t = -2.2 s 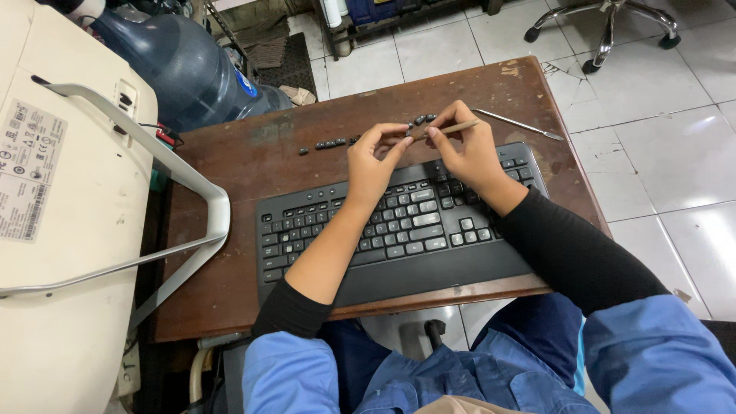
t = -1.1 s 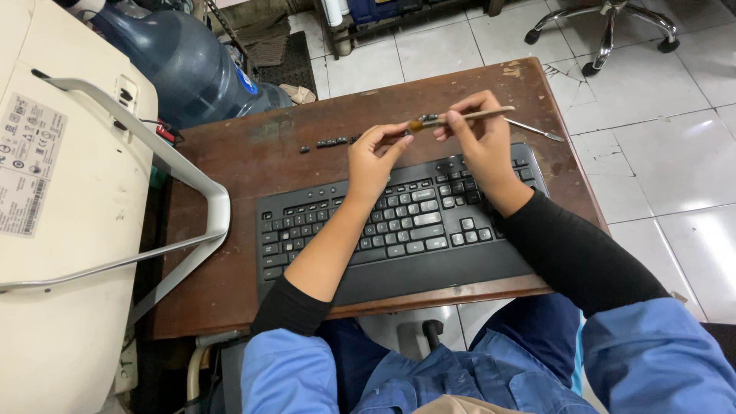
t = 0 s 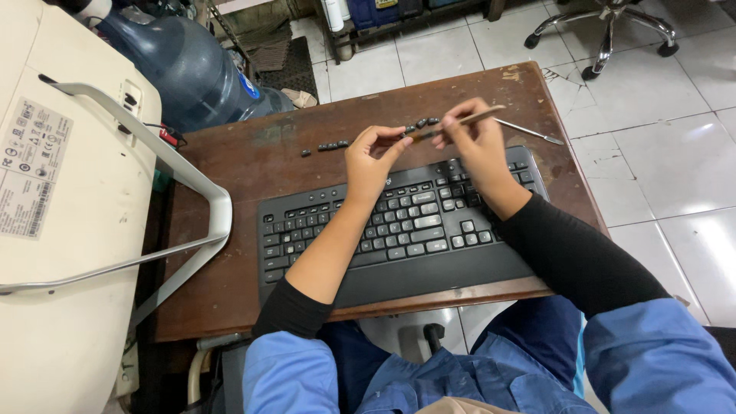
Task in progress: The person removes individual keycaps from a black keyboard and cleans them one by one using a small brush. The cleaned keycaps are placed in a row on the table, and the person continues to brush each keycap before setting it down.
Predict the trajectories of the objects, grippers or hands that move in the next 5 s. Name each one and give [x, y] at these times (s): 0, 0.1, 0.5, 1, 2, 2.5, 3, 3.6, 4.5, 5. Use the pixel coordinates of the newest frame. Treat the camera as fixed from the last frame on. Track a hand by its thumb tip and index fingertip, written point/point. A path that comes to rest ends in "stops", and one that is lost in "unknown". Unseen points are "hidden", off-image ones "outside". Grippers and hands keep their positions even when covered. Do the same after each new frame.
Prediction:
small wooden-handled brush: [455, 124] [467, 117] [466, 117] [465, 117] [459, 123] [450, 130] [435, 143] [440, 147] stops
left hand: [411, 139]/[402, 129] [412, 141]/[403, 131] [413, 141]/[404, 132] [414, 143]/[406, 133] [418, 151]/[414, 138] [415, 145]/[408, 131] [415, 145]/[415, 132] [418, 144]/[416, 132] [410, 139]/[409, 126] [403, 142]/[384, 104]
right hand: [448, 117]/[450, 114] [461, 108]/[464, 105] [461, 108]/[463, 105] [463, 107]/[464, 104] [451, 115]/[454, 113] [438, 127]/[441, 122] [421, 143]/[422, 134] [424, 144]/[425, 139] [423, 141]/[424, 136] [423, 143]/[428, 143]

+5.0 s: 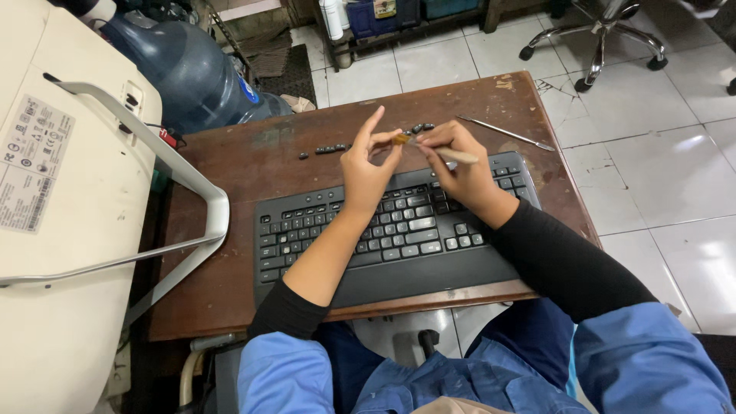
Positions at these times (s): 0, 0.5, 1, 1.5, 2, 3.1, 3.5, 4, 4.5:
left hand: [400, 145]/[381, 108] [399, 146]/[385, 111] [400, 150]/[391, 118] [402, 150]/[397, 121] [401, 148]/[394, 120] [402, 148]/[397, 123] [401, 145]/[396, 123] [402, 149]/[398, 124] [400, 148]/[400, 128]
right hand: [419, 145]/[424, 145] [422, 144]/[426, 144] [421, 149]/[424, 150] [421, 152]/[424, 152] [434, 140]/[437, 141] [418, 148]/[422, 146] [428, 146]/[433, 146] [419, 153]/[423, 151] [422, 151]/[427, 150]

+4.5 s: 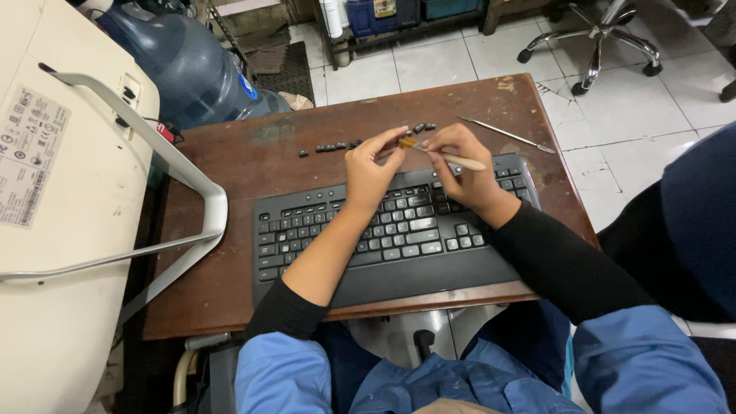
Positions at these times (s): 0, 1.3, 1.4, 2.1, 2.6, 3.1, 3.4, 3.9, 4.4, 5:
small wooden-handled brush: [442, 154] [447, 143] [456, 140] [441, 148] [444, 144] [439, 148] [437, 153] [434, 160] [448, 150] [439, 150]
left hand: [402, 147]/[404, 128] [406, 147]/[406, 133] [406, 146]/[405, 133] [404, 146]/[403, 133] [405, 143]/[403, 133] [399, 140]/[402, 125] [392, 135]/[398, 120] [402, 139]/[397, 130] [411, 143]/[403, 132] [409, 144]/[402, 136]
right hand: [427, 151]/[431, 150] [435, 138]/[440, 131] [446, 133]/[452, 128] [427, 143]/[429, 136] [433, 139]/[436, 136] [429, 143]/[423, 139] [424, 145]/[409, 134] [422, 154]/[405, 130] [431, 145]/[424, 145] [422, 143]/[421, 151]

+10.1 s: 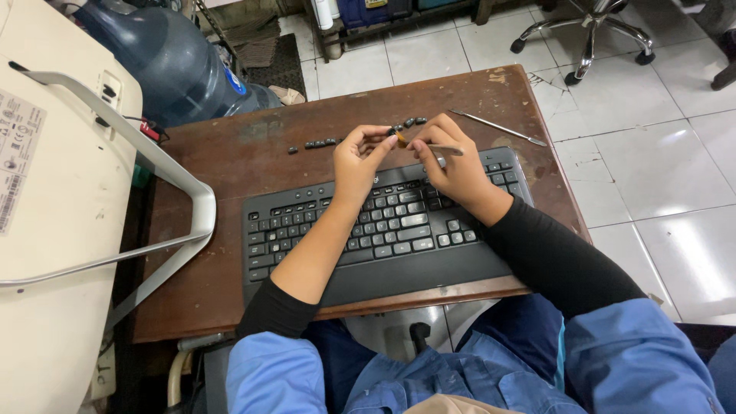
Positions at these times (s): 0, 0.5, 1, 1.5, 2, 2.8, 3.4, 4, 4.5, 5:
left hand: [396, 137]/[389, 128] [386, 130]/[384, 113] [388, 132]/[383, 123] stops

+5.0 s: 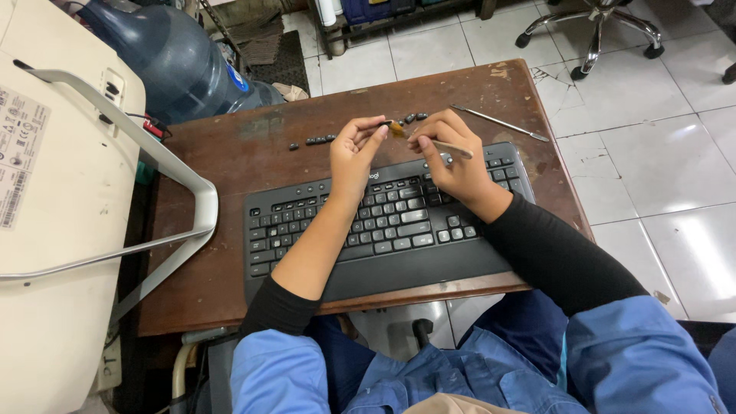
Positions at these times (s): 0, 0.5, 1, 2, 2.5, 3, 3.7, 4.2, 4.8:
small wooden-handled brush: [431, 141] [428, 141] [427, 135] [419, 149] [419, 152] [419, 153] [420, 153] [428, 141] [433, 132]
right hand: [419, 134]/[411, 145] [415, 135]/[409, 145] [417, 130]/[404, 127] [407, 145]/[392, 126] [407, 146]/[392, 129] [406, 148]/[391, 131] [405, 147]/[388, 128] [412, 139]/[409, 137] [423, 130]/[417, 131]

